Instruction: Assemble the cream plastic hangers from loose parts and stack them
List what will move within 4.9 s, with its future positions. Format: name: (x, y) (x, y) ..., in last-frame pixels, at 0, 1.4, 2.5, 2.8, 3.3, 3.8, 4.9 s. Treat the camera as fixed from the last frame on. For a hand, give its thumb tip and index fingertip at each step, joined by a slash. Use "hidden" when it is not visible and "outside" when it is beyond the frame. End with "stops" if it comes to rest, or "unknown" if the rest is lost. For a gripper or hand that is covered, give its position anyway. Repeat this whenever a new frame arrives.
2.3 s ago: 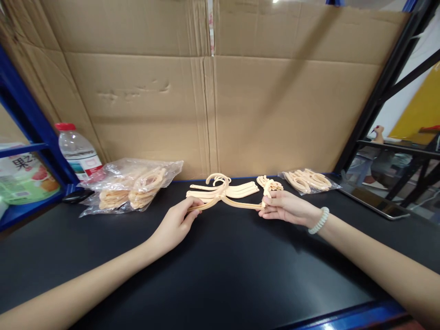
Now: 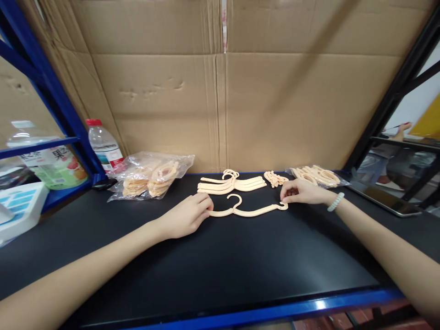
cream hanger end piece: hidden hidden hidden hidden hidden (273, 179) (282, 168)
left hand: (209, 212)/(211, 217) (198, 197)/(199, 189) (190, 206)/(201, 197) (192, 204)/(201, 197) (199, 190)/(203, 187) (205, 192)/(208, 190) (202, 186)/(199, 187)
right hand: (282, 203)/(283, 203) (277, 180)/(279, 188) (267, 209)/(272, 208) (266, 208)/(270, 208) (287, 176)/(285, 179) (278, 182)/(268, 183) (290, 164)/(290, 164)

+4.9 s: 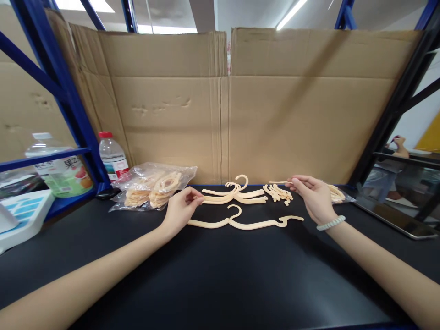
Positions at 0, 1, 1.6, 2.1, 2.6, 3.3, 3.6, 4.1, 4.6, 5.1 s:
cream plastic hanger body: (234, 194) (232, 192) (234, 194) (235, 195) (236, 194) (233, 193) (229, 199) (229, 210) (229, 218) (229, 219)
cream hanger end piece: (283, 182) (284, 191) (283, 197) (281, 199) (284, 197) (286, 195) (286, 191) (289, 200) (284, 219) (282, 223)
left hand: (203, 199)/(200, 200) (201, 200)/(197, 201) (201, 201)/(195, 203) (201, 201)/(195, 204) (203, 203)/(198, 206) (208, 212)/(207, 210) (202, 213)/(198, 216) (196, 222)/(191, 227) (193, 227)/(190, 232) (194, 224)/(190, 229)
right hand: (291, 179)/(292, 179) (273, 199)/(275, 198) (274, 206)/(277, 205) (273, 208)/(278, 209) (274, 209)/(282, 207) (272, 203)/(281, 205) (277, 194)/(277, 199) (287, 200)/(282, 200) (286, 220)/(283, 223) (283, 224)/(286, 222)

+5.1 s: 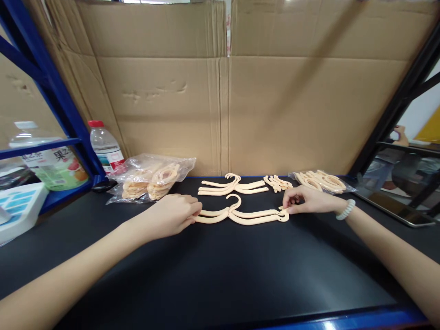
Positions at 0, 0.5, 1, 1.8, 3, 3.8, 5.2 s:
left hand: (194, 215)/(191, 220) (195, 217)/(204, 212) (200, 216)/(207, 216) (202, 218)/(208, 216) (202, 219)/(209, 216) (197, 198)/(203, 193) (204, 194)/(202, 194)
right hand: (285, 214)/(288, 212) (270, 226)/(263, 212) (272, 221)/(270, 216) (271, 217)/(268, 212) (271, 218)/(267, 211) (282, 188)/(278, 191) (291, 184)/(286, 186)

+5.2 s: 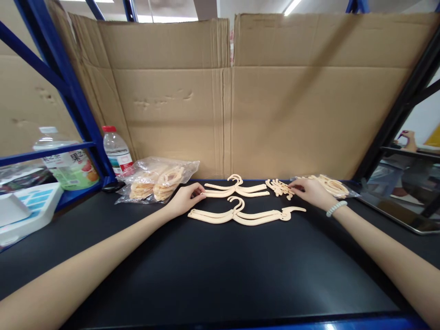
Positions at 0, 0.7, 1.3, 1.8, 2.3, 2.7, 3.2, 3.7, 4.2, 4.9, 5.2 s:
cream plastic hanger body: (235, 191) (234, 174) (237, 179) (237, 179) (239, 180) (240, 182) (241, 182) (239, 179) (235, 185) (233, 221) (234, 221)
cream hanger end piece: (287, 188) (293, 177) (279, 178) (288, 176) (282, 183) (281, 187) (284, 183) (289, 181) (288, 182) (291, 218) (289, 216)
left hand: (206, 196)/(205, 196) (207, 192)/(199, 195) (206, 196)/(198, 198) (206, 197)/(197, 198) (206, 197)/(197, 198) (207, 198)/(197, 198) (208, 199)/(200, 200) (209, 197)/(204, 200) (207, 200)/(205, 200) (200, 222)/(193, 227) (201, 222)/(195, 227)
right hand: (292, 188)/(287, 190) (303, 174)/(303, 174) (285, 187)/(283, 180) (279, 188)/(281, 187) (278, 191)/(282, 192) (277, 196)/(281, 194) (277, 194)/(284, 194) (280, 192)/(282, 190) (286, 182)/(284, 180) (295, 215)/(293, 214) (291, 214)/(292, 215)

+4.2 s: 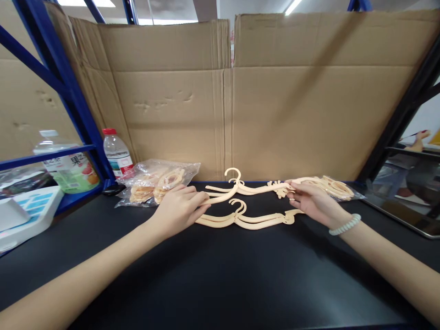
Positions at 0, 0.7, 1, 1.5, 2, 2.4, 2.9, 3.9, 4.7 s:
cream plastic hanger body: (237, 188) (236, 226) (237, 225) (237, 225) (237, 227) (238, 224) (240, 222) (237, 220) (237, 219)
cream hanger end piece: (292, 184) (295, 222) (293, 220) (292, 219) (293, 217) (294, 216) (295, 214) (292, 213) (290, 213)
left hand: (208, 204)/(206, 204) (202, 227)/(194, 232) (202, 227)/(197, 232) (200, 224)/(195, 227) (235, 260)/(239, 223) (238, 264)/(234, 221) (239, 253)/(235, 219) unknown
right hand: (290, 184)/(287, 183) (299, 219)/(298, 218) (295, 218)/(296, 219) (292, 216)/(295, 216) (268, 219)/(257, 205) unknown

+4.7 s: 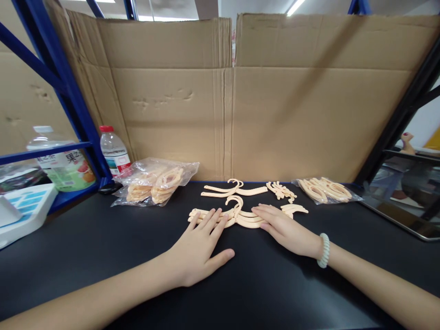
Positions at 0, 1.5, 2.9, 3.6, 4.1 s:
cream plastic hanger body: (236, 191) (236, 191) (235, 193) (233, 180) (232, 173)
left hand: (233, 252)/(230, 218) (211, 208)/(214, 207) (205, 200)/(208, 199) (204, 192)/(197, 192) (203, 196)/(204, 192)
right hand: (262, 223)/(250, 212) (260, 240)/(246, 238) (251, 252)/(240, 254) (286, 192)/(279, 192) (290, 193)/(292, 197)

